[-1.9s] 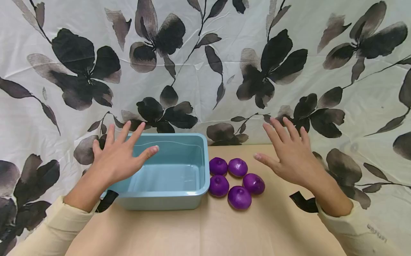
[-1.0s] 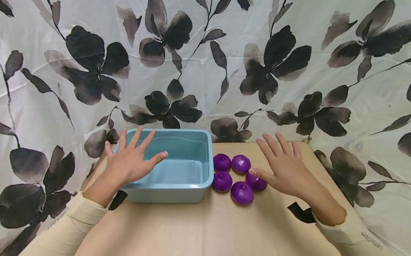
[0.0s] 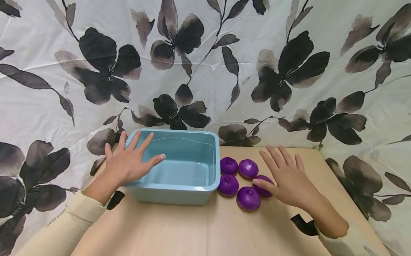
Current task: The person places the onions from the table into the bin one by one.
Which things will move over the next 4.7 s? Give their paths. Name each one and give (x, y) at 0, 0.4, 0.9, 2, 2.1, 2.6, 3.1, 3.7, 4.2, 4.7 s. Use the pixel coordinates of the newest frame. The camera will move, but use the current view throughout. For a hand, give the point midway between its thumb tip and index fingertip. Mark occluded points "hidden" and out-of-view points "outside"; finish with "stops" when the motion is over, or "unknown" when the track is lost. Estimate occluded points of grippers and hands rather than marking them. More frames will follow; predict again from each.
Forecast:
purple onion: (263, 186) (263, 186) (263, 186) (263, 186) (263, 186) (263, 186) (263, 186) (260, 199) (261, 195) (260, 190)
right hand: (262, 166) (260, 173) (266, 181) (267, 191) (268, 190) (268, 190) (265, 196) (265, 199) (267, 196) (265, 192)

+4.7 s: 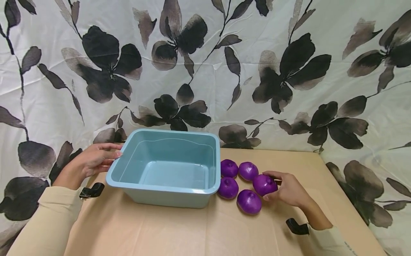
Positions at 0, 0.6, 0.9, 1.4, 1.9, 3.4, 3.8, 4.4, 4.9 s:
purple onion: (265, 185) (260, 179) (256, 178) (244, 171) (230, 165) (182, 149) (170, 147) (159, 149) (152, 148)
right hand: (268, 186) (262, 181) (256, 179) (247, 172) (232, 167) (186, 150) (174, 148) (162, 149) (156, 149)

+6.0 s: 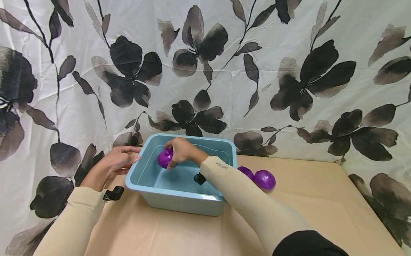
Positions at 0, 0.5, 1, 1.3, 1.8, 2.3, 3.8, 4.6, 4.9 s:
purple onion: (167, 158) (168, 163) (167, 167) (172, 173) stops
purple onion: (265, 214) (265, 214) (265, 214) (265, 214) (265, 214) (265, 214) (269, 209) (267, 203) (260, 198)
right hand: (169, 159) (171, 164) (170, 167) (166, 155) (203, 143) (256, 181) (272, 212) (267, 207) (261, 202)

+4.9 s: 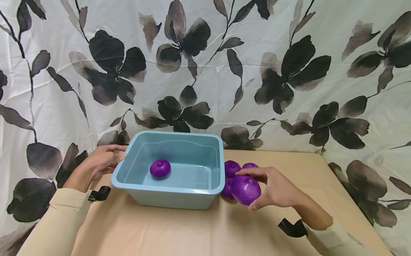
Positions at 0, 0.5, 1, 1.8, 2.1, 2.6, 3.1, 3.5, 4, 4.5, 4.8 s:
purple onion: (245, 189) (230, 179) (209, 172) (180, 166) (184, 165) (163, 163) (149, 160) (148, 169) (145, 177) (151, 182) (151, 182)
right hand: (247, 193) (231, 182) (210, 175) (181, 169) (185, 168) (166, 167) (151, 162) (149, 172) (148, 179) (153, 160) (188, 142)

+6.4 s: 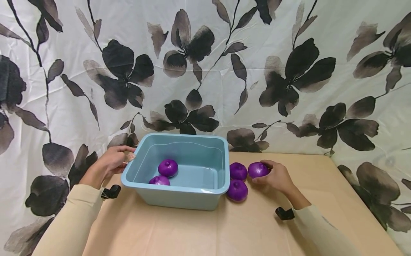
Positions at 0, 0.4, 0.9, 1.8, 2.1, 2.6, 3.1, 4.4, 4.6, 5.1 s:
purple onion: (258, 171) (258, 167) (251, 162) (217, 149) (205, 147) (190, 145) (183, 150) (182, 164) (181, 165) (185, 172)
right hand: (261, 171) (262, 167) (255, 162) (220, 149) (208, 147) (193, 145) (187, 150) (186, 165) (184, 165) (188, 157)

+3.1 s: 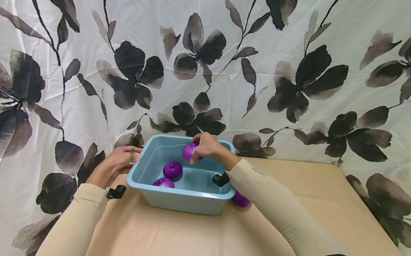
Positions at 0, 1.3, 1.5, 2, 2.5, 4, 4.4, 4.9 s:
purple onion: (192, 152) (190, 166) (189, 167) (193, 175) stops
right hand: (195, 153) (193, 167) (191, 168) (195, 160) (220, 155) (244, 200) (244, 199) (249, 197)

